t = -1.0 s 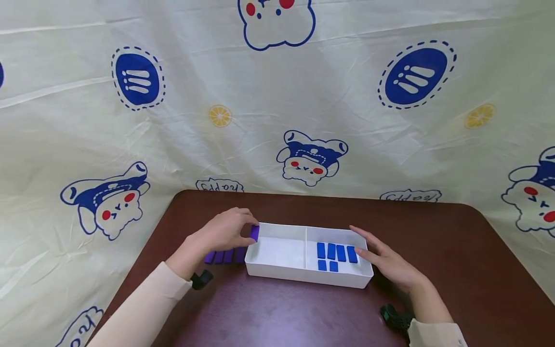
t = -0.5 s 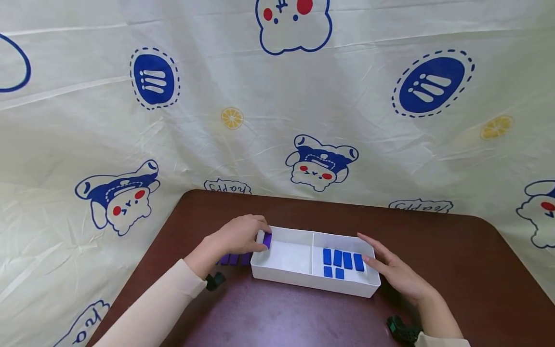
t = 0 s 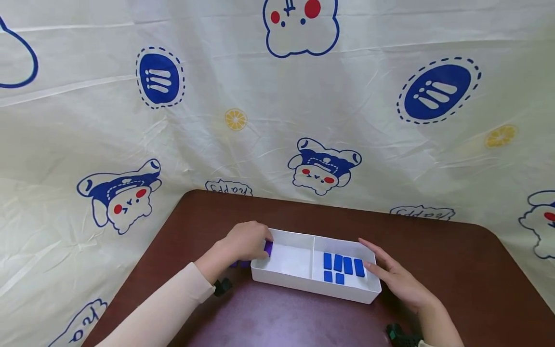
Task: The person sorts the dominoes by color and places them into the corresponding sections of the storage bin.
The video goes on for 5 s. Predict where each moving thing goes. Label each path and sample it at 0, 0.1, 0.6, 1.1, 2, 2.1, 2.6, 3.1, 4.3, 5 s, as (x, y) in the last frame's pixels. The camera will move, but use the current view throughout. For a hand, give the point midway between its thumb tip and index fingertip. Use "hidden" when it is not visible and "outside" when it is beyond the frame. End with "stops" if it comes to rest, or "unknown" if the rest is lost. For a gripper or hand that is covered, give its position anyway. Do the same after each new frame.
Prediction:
purple domino: hidden hidden hidden hidden hidden hidden (235, 245) (235, 241) (237, 238) (235, 234)
left hand: (280, 248) (279, 248) (277, 249) (278, 248) (281, 238) (278, 235) (260, 229) (246, 242) (247, 239) (248, 233)

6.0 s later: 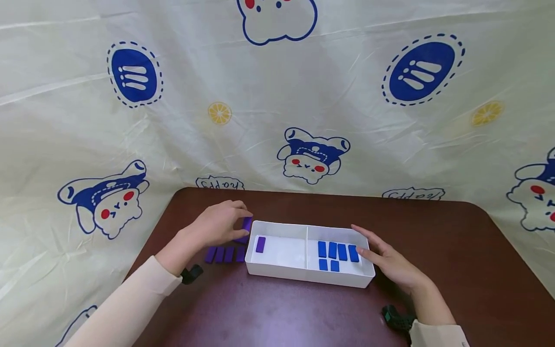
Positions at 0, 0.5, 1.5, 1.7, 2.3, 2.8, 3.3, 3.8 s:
purple domino: (248, 224) (260, 229) (269, 238) (269, 240) (269, 243) stops
left hand: (260, 225) (272, 231) (281, 239) (281, 239) (282, 242) stops

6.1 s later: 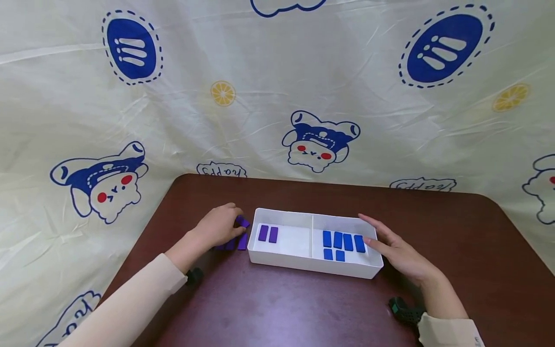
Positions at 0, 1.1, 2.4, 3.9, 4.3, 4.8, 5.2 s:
purple domino: (243, 224) (245, 216) (250, 207) (277, 225) (281, 230) (284, 235) (284, 236)
left hand: (255, 222) (255, 214) (262, 208) (287, 225) (290, 231) (293, 234) (295, 235)

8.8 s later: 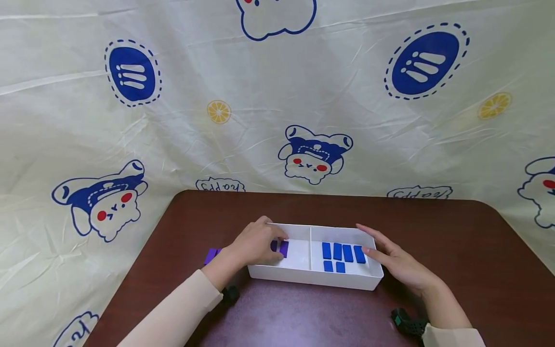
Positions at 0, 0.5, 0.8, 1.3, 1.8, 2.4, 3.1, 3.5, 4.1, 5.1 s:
purple domino: hidden hidden (242, 257) (242, 257) (243, 255) (241, 249) (240, 237) (242, 234) (248, 231) (266, 234)
left hand: (295, 246) (296, 239) (284, 227) (256, 233) (255, 254) (254, 248) (252, 238) (254, 235) (260, 233) (277, 235)

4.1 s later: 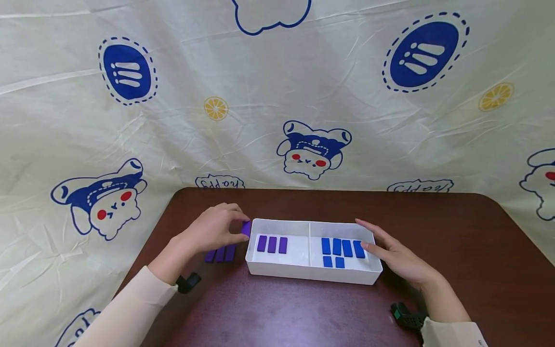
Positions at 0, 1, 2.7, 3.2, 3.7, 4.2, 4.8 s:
purple domino: (246, 228) (265, 230) (289, 239) (293, 243) stops
left hand: (259, 229) (276, 232) (300, 240) (305, 243) stops

